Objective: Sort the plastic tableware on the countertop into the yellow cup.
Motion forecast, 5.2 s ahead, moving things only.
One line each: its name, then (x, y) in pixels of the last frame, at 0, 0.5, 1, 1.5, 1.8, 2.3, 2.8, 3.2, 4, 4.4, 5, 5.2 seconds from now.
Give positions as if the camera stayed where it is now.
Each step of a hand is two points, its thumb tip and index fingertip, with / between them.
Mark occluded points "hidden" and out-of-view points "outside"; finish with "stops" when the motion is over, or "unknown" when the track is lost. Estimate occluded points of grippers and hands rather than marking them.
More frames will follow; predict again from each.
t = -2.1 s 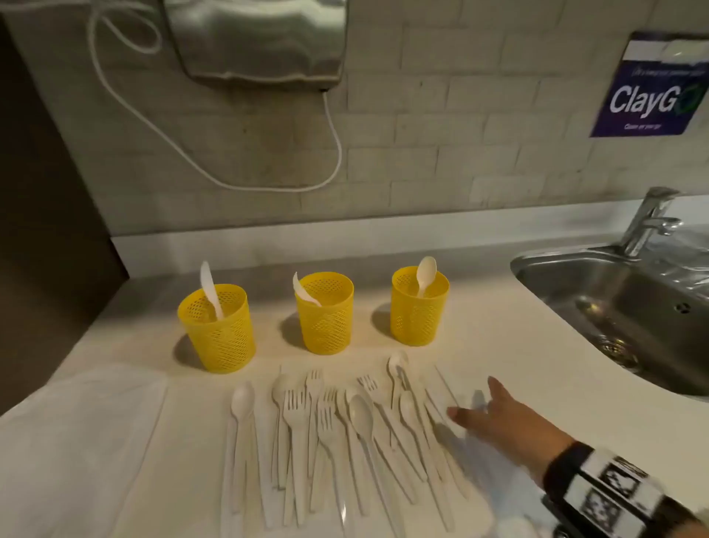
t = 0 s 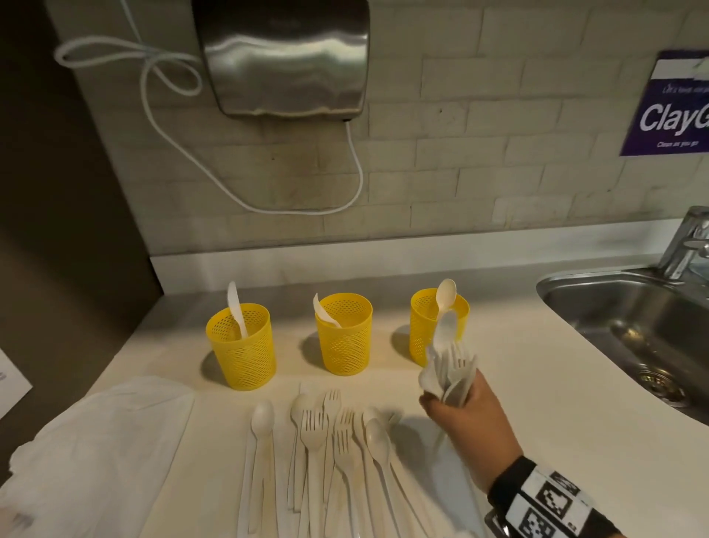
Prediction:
bunch of white plastic cutlery: hidden hidden (393, 379) (378, 379) (387, 370) (403, 374) (411, 377) (467, 394) (376, 384) (382, 386) (399, 379) (381, 376)
cream plastic knife: hidden hidden hidden (343, 337) (215, 269) (225, 287) (236, 300) (245, 310) stops
white plastic spoon: hidden hidden hidden (333, 343) (211, 281) (220, 290) (266, 265) (426, 282) (445, 297) stops
white plastic fork: hidden hidden hidden hidden hidden hidden hidden hidden (362, 358) (342, 339) (339, 296) (339, 296)
white plastic knife: hidden hidden hidden hidden hidden hidden hidden hidden hidden (367, 360) (386, 356) (364, 359)

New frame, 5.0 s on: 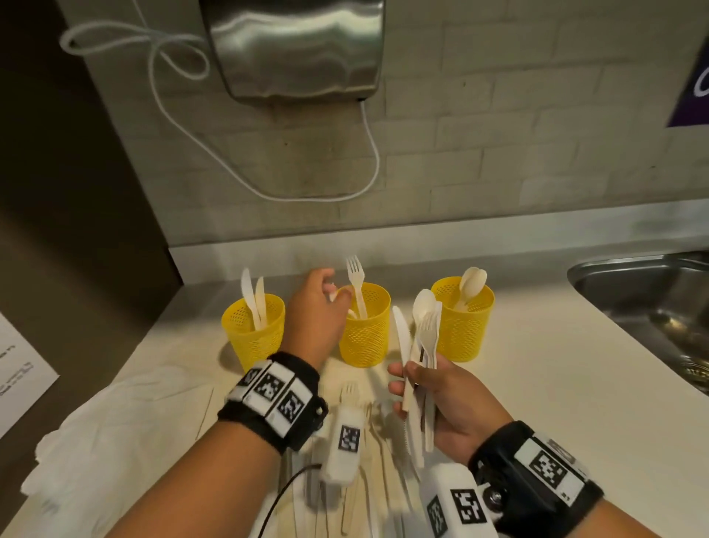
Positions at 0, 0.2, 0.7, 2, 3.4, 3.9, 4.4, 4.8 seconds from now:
bunch of white plastic cutlery: (419, 375) (399, 371) (399, 370) (451, 389) hidden hidden hidden hidden
white plastic knife: (404, 349) (382, 352) (219, 278) (245, 301) stops
white plastic spoon: hidden hidden (400, 322) (443, 258) hidden (444, 292) stops
white plastic knife: hidden hidden hidden (439, 428) (407, 202) (319, 262) (269, 296) (269, 296)
left hand: (351, 286)/(335, 267) (380, 338)/(371, 301) (203, 256)/(176, 219) (439, 246)/(430, 205) (357, 296)/(332, 243) unknown
right hand: (401, 365)/(394, 356) (378, 361)/(366, 345) (382, 371)/(376, 352) (442, 378)/(433, 366) (390, 209)/(386, 193) unknown

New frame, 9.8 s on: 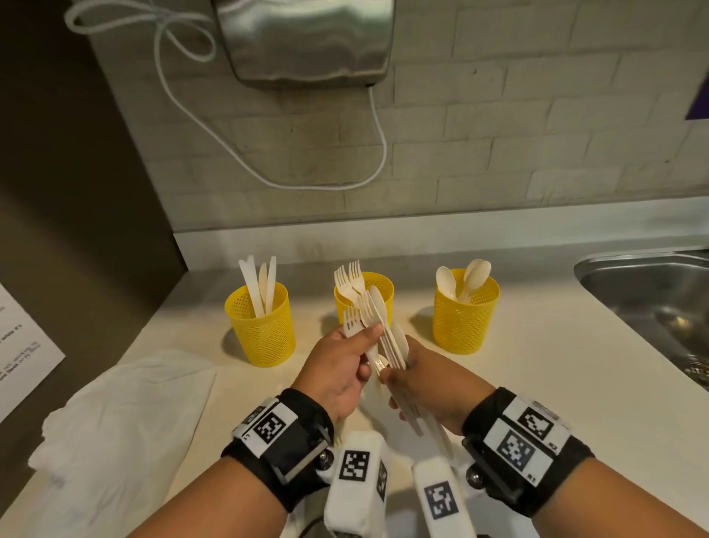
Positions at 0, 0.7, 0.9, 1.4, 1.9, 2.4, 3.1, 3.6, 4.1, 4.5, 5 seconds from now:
bunch of white plastic cutlery: (393, 349) (440, 343) (445, 345) (444, 342) (419, 346) (411, 348) (502, 220) (487, 231) (463, 281) stops
bunch of white plastic forks: (366, 338) (356, 253) (360, 261) (364, 277) (352, 298) stops
bunch of cream plastic knives: hidden hidden hidden hidden hidden (395, 359) (228, 237) (260, 286) stops
left hand: (379, 326)/(378, 324) (353, 232)/(353, 230) (361, 242)/(355, 244) (377, 268)/(343, 248) (398, 329)/(412, 306) (387, 320)/(394, 305) (217, 201)/(227, 180) (246, 278)/(250, 265) unknown
right hand: (379, 364)/(369, 344) (424, 338)/(417, 339) (429, 339)/(422, 336) (426, 338)/(420, 332) (401, 347)/(387, 346) (389, 345)/(377, 337) (479, 233)/(480, 217) (467, 242)/(465, 231) unknown

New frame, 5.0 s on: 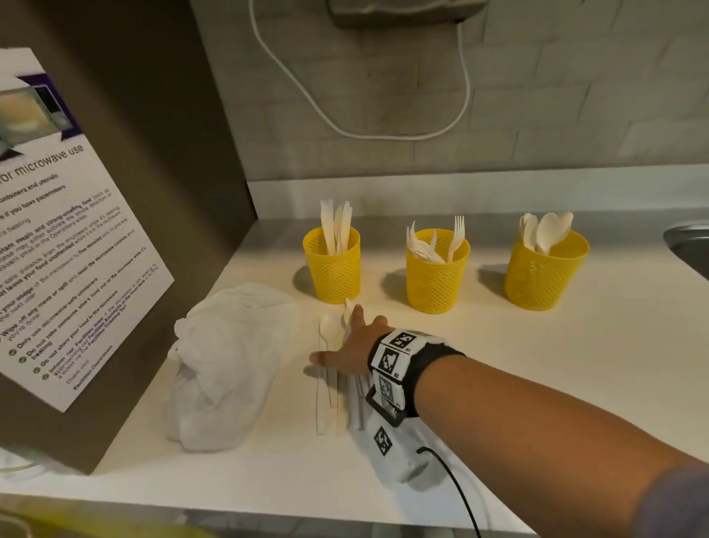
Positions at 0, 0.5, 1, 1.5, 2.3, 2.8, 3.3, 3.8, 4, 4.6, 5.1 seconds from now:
bunch of white plastic cutlery: hidden hidden hidden hidden (457, 285) (462, 291) (475, 285) (491, 285) (485, 284) (463, 298) (496, 292)
white plastic knife: hidden hidden hidden hidden hidden (439, 290) (409, 256) (335, 218) (353, 210) stops
pair of white plastic knives: hidden hidden hidden hidden hidden hidden hidden hidden hidden (430, 273) (311, 182)

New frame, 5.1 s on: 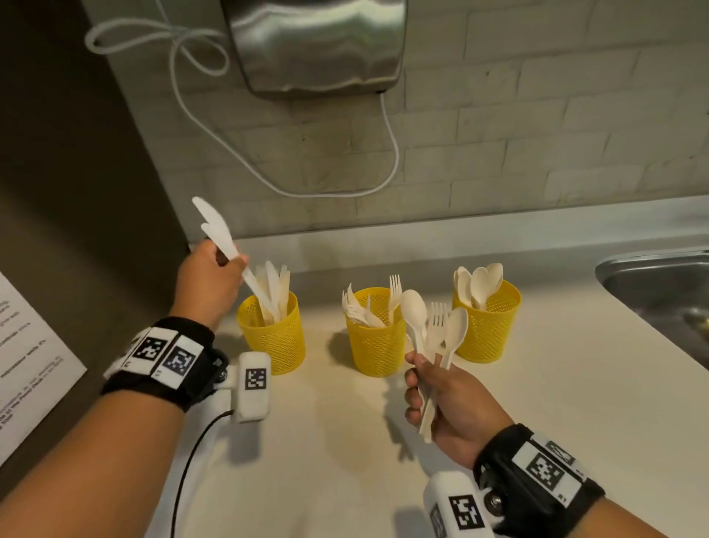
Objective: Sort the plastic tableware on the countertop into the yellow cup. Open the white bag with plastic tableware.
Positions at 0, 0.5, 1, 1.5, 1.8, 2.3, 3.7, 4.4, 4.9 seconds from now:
bunch of white plastic cutlery: (432, 357) (419, 366) (439, 369) (460, 363) (469, 355) hidden hidden hidden hidden
pair of white plastic knives: (235, 255) (253, 297) stops
pair of white plastic spoons: hidden hidden hidden (425, 352) (442, 344) (472, 240) (500, 278) stops
white plastic fork: (435, 344) (419, 348) (430, 347) (446, 348) (463, 349) (569, 368) (384, 294) stops
left hand: (246, 253)/(240, 251) (369, 325)/(360, 295) (420, 329)/(409, 303) (428, 313)/(434, 297) (486, 329)/(469, 325) (482, 227)/(465, 187) unknown
right hand: (412, 356)/(402, 357) (397, 376)/(386, 361) (411, 380)/(401, 368) (445, 351)/(436, 364) (437, 369)/(454, 371) (570, 362)/(553, 362) unknown

